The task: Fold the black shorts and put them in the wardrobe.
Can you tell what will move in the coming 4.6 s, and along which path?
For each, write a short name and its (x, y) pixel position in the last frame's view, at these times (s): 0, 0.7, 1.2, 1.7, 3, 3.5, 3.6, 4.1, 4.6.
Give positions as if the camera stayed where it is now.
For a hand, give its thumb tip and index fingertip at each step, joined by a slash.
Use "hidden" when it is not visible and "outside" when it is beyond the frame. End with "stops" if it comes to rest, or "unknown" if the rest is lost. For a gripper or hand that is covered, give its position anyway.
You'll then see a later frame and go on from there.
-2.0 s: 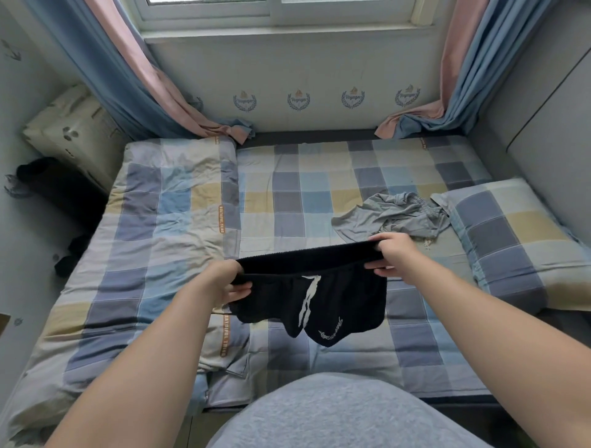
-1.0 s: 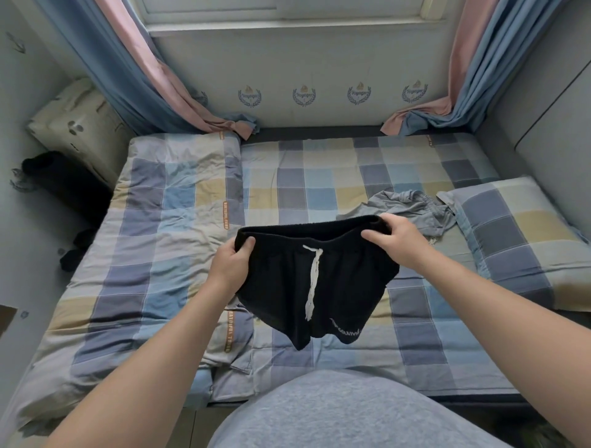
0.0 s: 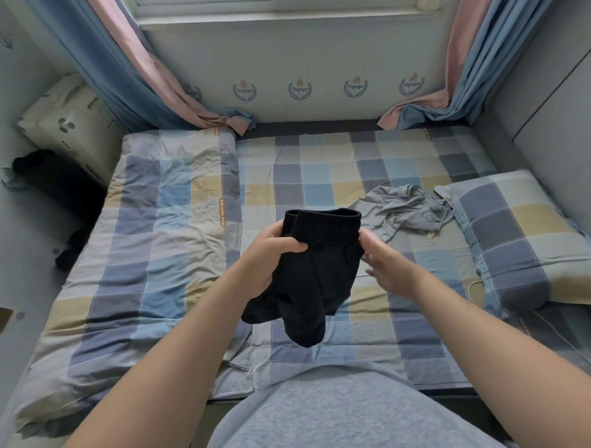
black drawstring shorts: (309, 272) (361, 252) (361, 257) (353, 346) (346, 342) (363, 372) (366, 377) outside hidden
left hand: (307, 249)/(314, 234) (338, 228)/(334, 218) (342, 284)/(347, 273) (337, 408)/(337, 399) (335, 338)/(313, 343) (337, 352)/(325, 361) (338, 353)/(326, 362) (398, 392)/(396, 380) outside
right hand: (353, 235)/(346, 230) (367, 225)/(369, 212) (381, 282)/(382, 272) (372, 409)/(377, 403) (358, 341)/(362, 343) (380, 352)/(392, 359) (386, 358)/(399, 366) outside unknown

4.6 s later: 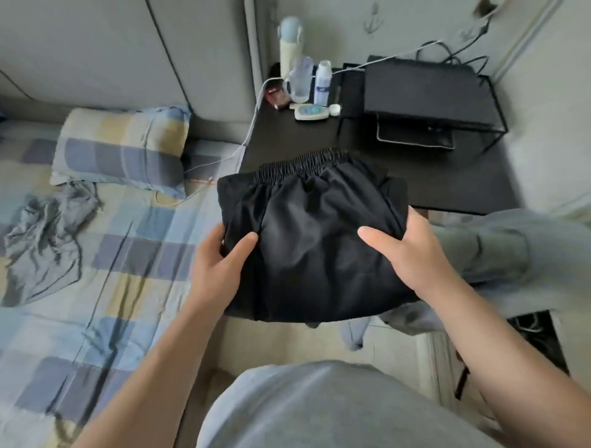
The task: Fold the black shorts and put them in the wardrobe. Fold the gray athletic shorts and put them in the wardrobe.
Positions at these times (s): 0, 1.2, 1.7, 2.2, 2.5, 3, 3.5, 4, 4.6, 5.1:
black drawstring shorts: (314, 240) outside outside outside outside outside outside outside hidden hidden
left hand: (254, 233)/(256, 219) outside outside outside outside outside outside outside (386, 270)/(362, 226) (124, 257)/(104, 235)
right hand: (360, 227)/(362, 207) outside outside outside outside outside outside outside (430, 277)/(433, 226) (142, 234)/(139, 196)

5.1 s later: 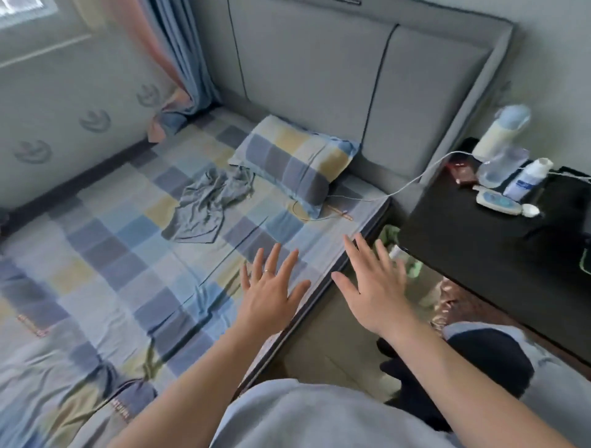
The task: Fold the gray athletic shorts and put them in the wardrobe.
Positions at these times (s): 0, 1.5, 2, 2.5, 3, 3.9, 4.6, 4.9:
gray athletic shorts: (207, 203) (207, 203) (206, 207) (207, 209) (192, 249) (130, 222) (148, 229) (152, 216)
left hand: (306, 278)/(294, 248) (205, 251)/(197, 239) (205, 249)/(199, 241) (223, 251)/(210, 243) (191, 277)/(190, 267) (60, 166)/(65, 191) (35, 116)/(56, 125) outside
right hand: (336, 271)/(346, 234) (213, 247)/(206, 235) (214, 237)/(216, 239) (223, 235)/(226, 238) (184, 223)/(184, 230) (120, 161)/(116, 157) (139, 197)/(149, 200) (154, 174)/(155, 188)

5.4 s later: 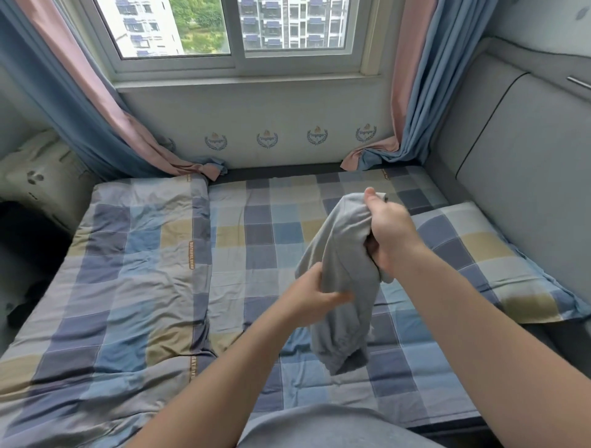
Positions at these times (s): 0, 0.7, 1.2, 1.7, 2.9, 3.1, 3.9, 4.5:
gray athletic shorts: (344, 277) (296, 320) (341, 294) (336, 285) (304, 330) (314, 335) (304, 355) (302, 323)
left hand: (355, 293)/(342, 276) (291, 231)/(299, 241) (330, 281)/(323, 261) (283, 301)/(288, 295) (204, 299)/(210, 297) (194, 321)/(201, 320) (194, 327)/(196, 320) (212, 303)/(215, 289)
right hand: (368, 188)/(356, 206) (317, 313)/(316, 266) (359, 225)/(344, 219) (394, 223)/(381, 207) (404, 307)/(394, 304) (417, 310)/(407, 307) (425, 319)/(409, 312) (388, 292)/(383, 273)

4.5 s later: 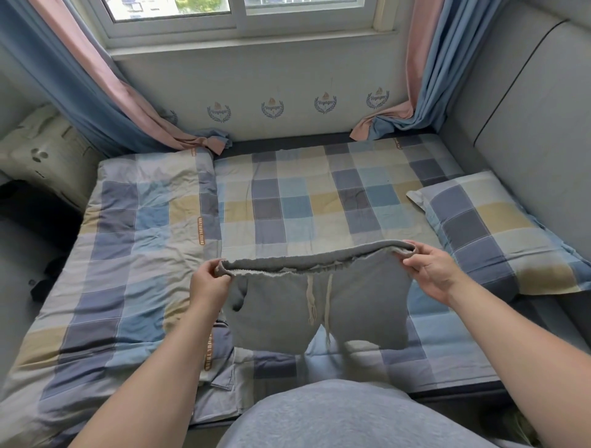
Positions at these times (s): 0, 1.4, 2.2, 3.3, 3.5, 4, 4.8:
gray athletic shorts: (316, 297) (296, 144) (316, 164) (334, 280) (332, 328) (330, 324) (330, 323)
left hand: (225, 278)/(227, 265) (308, 32)/(301, 17) (285, 60)/(302, 53) (303, 300)/(307, 291) (304, 373)/(306, 365) (309, 345)/(310, 346) (318, 322)/(297, 326)
right hand: (403, 266)/(398, 246) (314, 15)/(309, 10) (375, 85)/(327, 106) (357, 302)/(359, 296) (358, 380)/(357, 375) (345, 341)/(352, 340) (348, 316)/(360, 320)

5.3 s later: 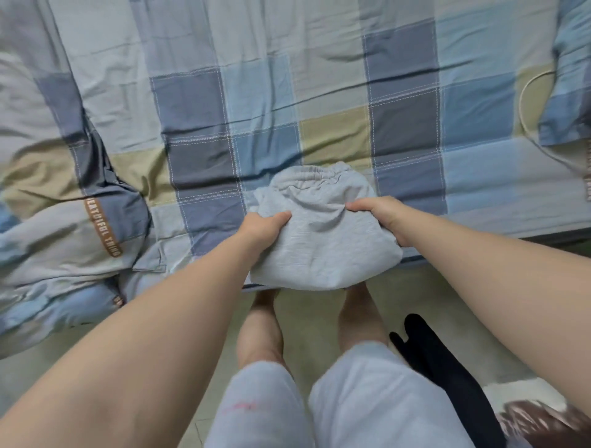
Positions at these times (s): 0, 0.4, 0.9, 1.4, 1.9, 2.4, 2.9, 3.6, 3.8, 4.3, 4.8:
gray athletic shorts: (323, 229) (321, 320) outside hidden hidden outside outside outside outside outside outside
left hand: (290, 209)/(266, 220) (277, 287)/(258, 288) outside/(388, 384) unknown
right hand: (344, 208)/(349, 213) (367, 300)/(362, 301) outside unknown

